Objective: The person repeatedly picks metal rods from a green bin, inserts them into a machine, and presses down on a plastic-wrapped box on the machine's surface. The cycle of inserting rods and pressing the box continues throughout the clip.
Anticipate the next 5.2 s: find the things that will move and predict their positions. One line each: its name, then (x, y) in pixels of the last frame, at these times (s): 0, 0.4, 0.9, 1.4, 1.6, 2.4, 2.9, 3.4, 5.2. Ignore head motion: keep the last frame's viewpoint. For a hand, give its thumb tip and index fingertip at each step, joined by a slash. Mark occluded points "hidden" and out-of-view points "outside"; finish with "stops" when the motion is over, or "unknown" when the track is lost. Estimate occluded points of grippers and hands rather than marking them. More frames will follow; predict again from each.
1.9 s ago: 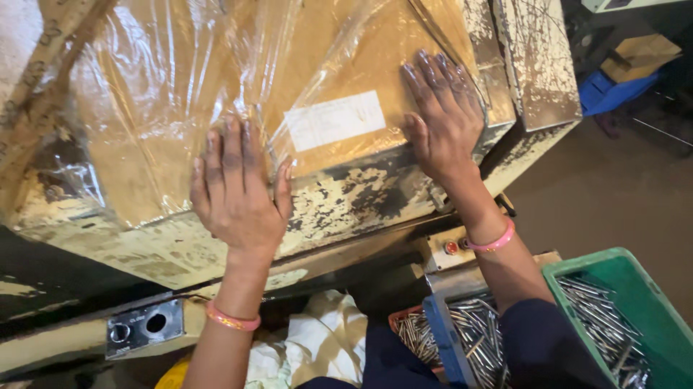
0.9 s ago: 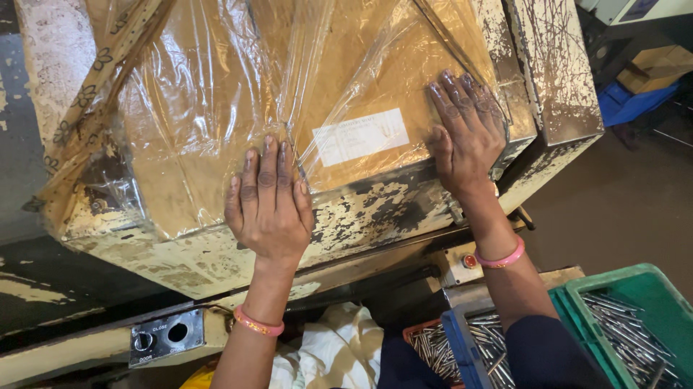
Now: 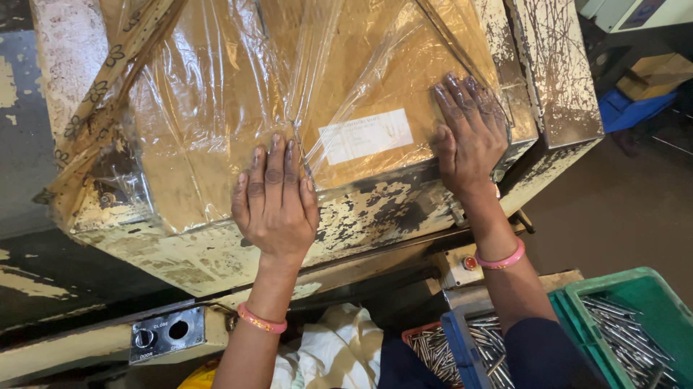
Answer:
left hand: (302, 175)/(289, 143) (304, 174)/(292, 142) (304, 173)/(292, 142) (304, 173)/(292, 142) (303, 174)/(291, 143) (305, 174)/(292, 143) (307, 174)/(295, 143) (307, 174)/(294, 143) (246, 247)/(253, 243)
right hand: (445, 122)/(435, 87) (447, 122)/(436, 86) (446, 121)/(436, 86) (448, 121)/(436, 85) (448, 121)/(436, 85) (452, 121)/(440, 85) (454, 121)/(442, 84) (454, 120)/(442, 84) (393, 179)/(395, 163)

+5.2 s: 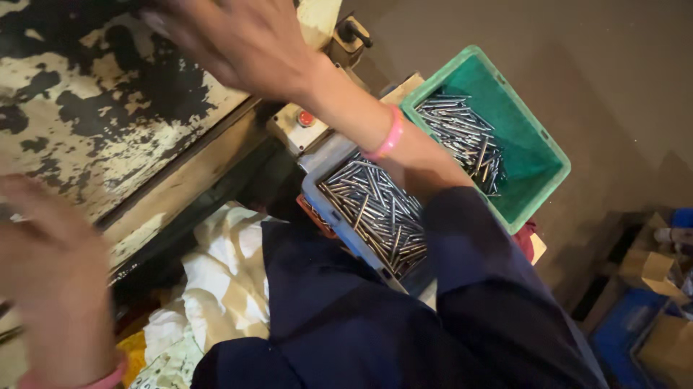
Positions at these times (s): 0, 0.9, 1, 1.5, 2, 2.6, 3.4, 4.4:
sliding machine door with plastic-wrapped cardboard top: (76, 81) (106, 96) (108, 88) outside outside outside outside outside
metal rod: hidden (361, 159) (363, 150) (362, 75) (132, 45) outside outside hidden
left hand: (59, 201)/(68, 189) (276, 33)/(282, 45) (283, 24)/(286, 37) (229, 28)/(227, 49) (67, 199)/(92, 214) (148, 241)/(161, 247) (170, 261)/(173, 263) (99, 352)/(92, 366)
right hand: (173, 29)/outside (371, 170)/(370, 165) (370, 161)/(366, 152) (373, 76)/(366, 67) (149, 30)/(131, 27) outside outside outside

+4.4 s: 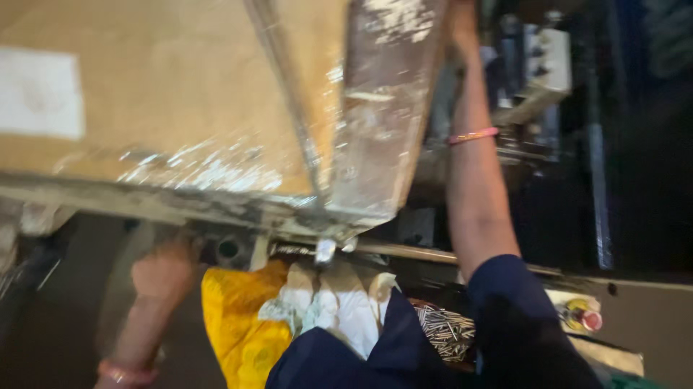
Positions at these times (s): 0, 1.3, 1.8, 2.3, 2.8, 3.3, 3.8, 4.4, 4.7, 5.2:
sliding machine door with plastic-wrapped cardboard top: (162, 135) (162, 135) (162, 135) (162, 135) (157, 109) (130, 53) (193, 87) (405, 171) (409, 150) (446, 172)
metal rod: hidden hidden hidden hidden hidden (401, 54) (484, 203) hidden hidden hidden
left hand: (198, 243)/(185, 245) (167, 256)/(159, 252) (175, 244)/(163, 238) (281, 259)/(270, 249) (297, 244)/(316, 251) (255, 182)/(274, 177) (233, 151)/(261, 157) (453, 221)/(439, 208) (503, 236)/(490, 206) (505, 245)/(524, 202)
right hand: outside outside outside/(395, 9) outside outside (378, 30)/(378, 40) (455, 197)/(456, 187) (484, 301)/(477, 261) (531, 315)/(531, 285) (624, 315)/(634, 304)

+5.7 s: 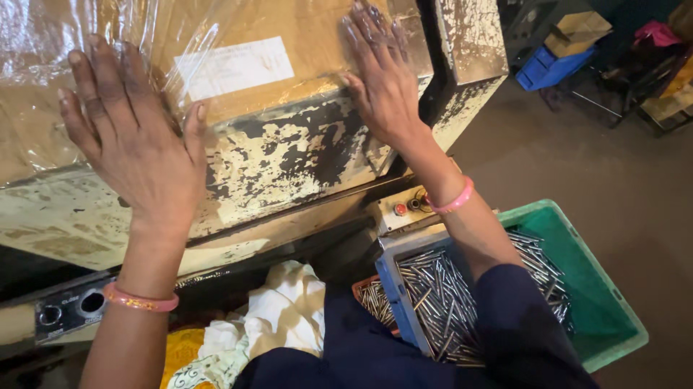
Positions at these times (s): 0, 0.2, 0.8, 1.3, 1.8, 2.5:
left hand: (201, 99)/(131, 54) (189, 119)/(128, 67) (152, 169)/(120, 129) (153, 159)/(124, 107) (160, 145)/(140, 89) (175, 128)/(158, 78)
right hand: (343, 69)/(350, 14) (353, 73)/(359, 35) (372, 82)/(372, 87) (377, 83)/(379, 74) (372, 80)/(374, 47) (369, 75)/(359, 32)

